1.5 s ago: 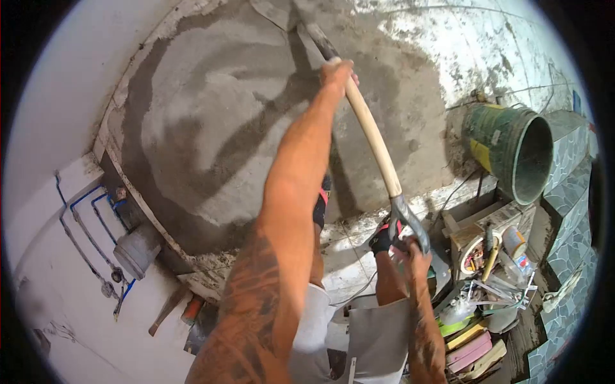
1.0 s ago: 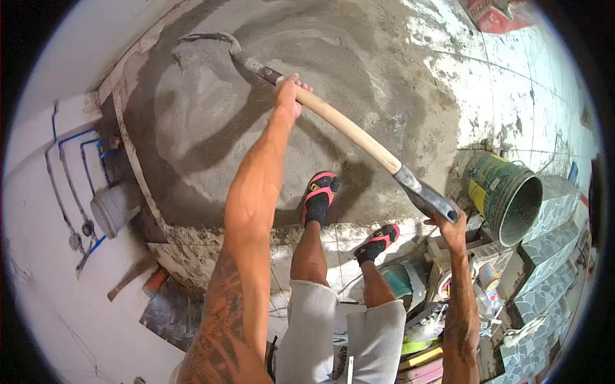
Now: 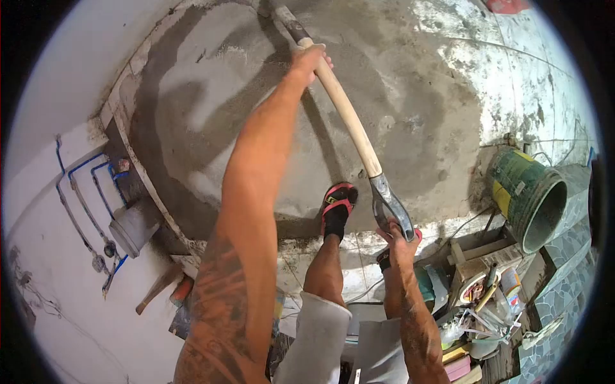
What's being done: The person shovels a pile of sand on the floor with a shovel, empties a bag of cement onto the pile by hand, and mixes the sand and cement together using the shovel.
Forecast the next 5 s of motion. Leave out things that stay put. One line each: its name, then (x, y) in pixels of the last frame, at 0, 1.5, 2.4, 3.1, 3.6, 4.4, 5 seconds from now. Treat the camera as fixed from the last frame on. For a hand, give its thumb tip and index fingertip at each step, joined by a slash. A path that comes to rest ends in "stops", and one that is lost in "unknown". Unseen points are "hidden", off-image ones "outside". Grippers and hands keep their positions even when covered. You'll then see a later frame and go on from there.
shovel with wooden shaft and gray D-grip: (333, 89) (448, 166) (329, 311) (424, 217) (331, 281) (397, 327) (333, 295)
left hand: (323, 43)/(320, 45) (461, 171)/(457, 173) (304, 269)/(305, 281) (442, 210)/(436, 210) (316, 238)/(315, 246) (408, 326)/(403, 329) (326, 250)/(324, 249)
right hand: (393, 224)/(394, 216) (424, 317)/(428, 310) (411, 358)/(417, 358) (389, 315)/(393, 310) (384, 346)/(388, 346) outside (387, 366)/(384, 367)

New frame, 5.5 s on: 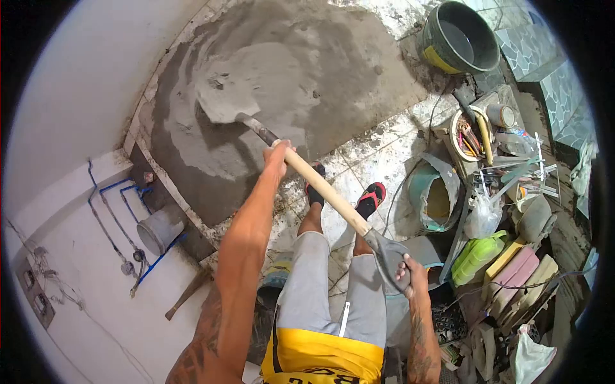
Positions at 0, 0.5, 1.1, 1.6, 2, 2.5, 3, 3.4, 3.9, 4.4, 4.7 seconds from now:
shovel with wooden shaft and gray D-grip: (302, 167) (383, 218) (277, 180) (271, 168) (336, 208) (278, 195) (255, 185) (228, 187) (296, 259) (247, 218) (221, 206)
left hand: (289, 141)/(288, 145) (386, 204)/(384, 208) (270, 156)/(269, 157) (259, 144)/(255, 146) (332, 190)/(334, 194) (280, 180)/(280, 184) (250, 166)/(248, 167) (229, 171)/(231, 172) (304, 249)/(304, 250) (254, 202)/(255, 205) (226, 185)/(225, 186)
right hand: (407, 258)/(404, 257) (462, 324)/(462, 321) (356, 254)/(356, 253) (364, 253)/(362, 253) (437, 304)/(439, 300) (360, 280)/(362, 278) (333, 265)/(332, 268) (326, 290)/(326, 292) (350, 369)/(350, 368) (296, 306)/(295, 307) (270, 282)/(269, 287)

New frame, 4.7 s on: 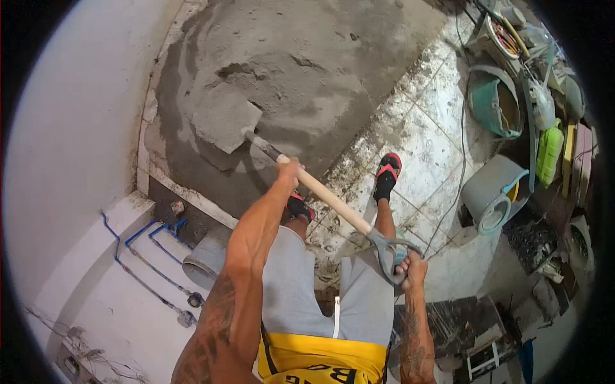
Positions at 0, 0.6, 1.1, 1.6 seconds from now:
shovel with wooden shaft and gray D-grip: (306, 179) (338, 189) (382, 225) (302, 180)
left hand: (296, 157)/(294, 159) (317, 163)/(316, 165) (385, 213)/(384, 218) (290, 158)/(289, 161)
right hand: (410, 248)/(411, 256) (464, 256)/(464, 256) (488, 302)/(490, 299) (402, 238)/(402, 239)

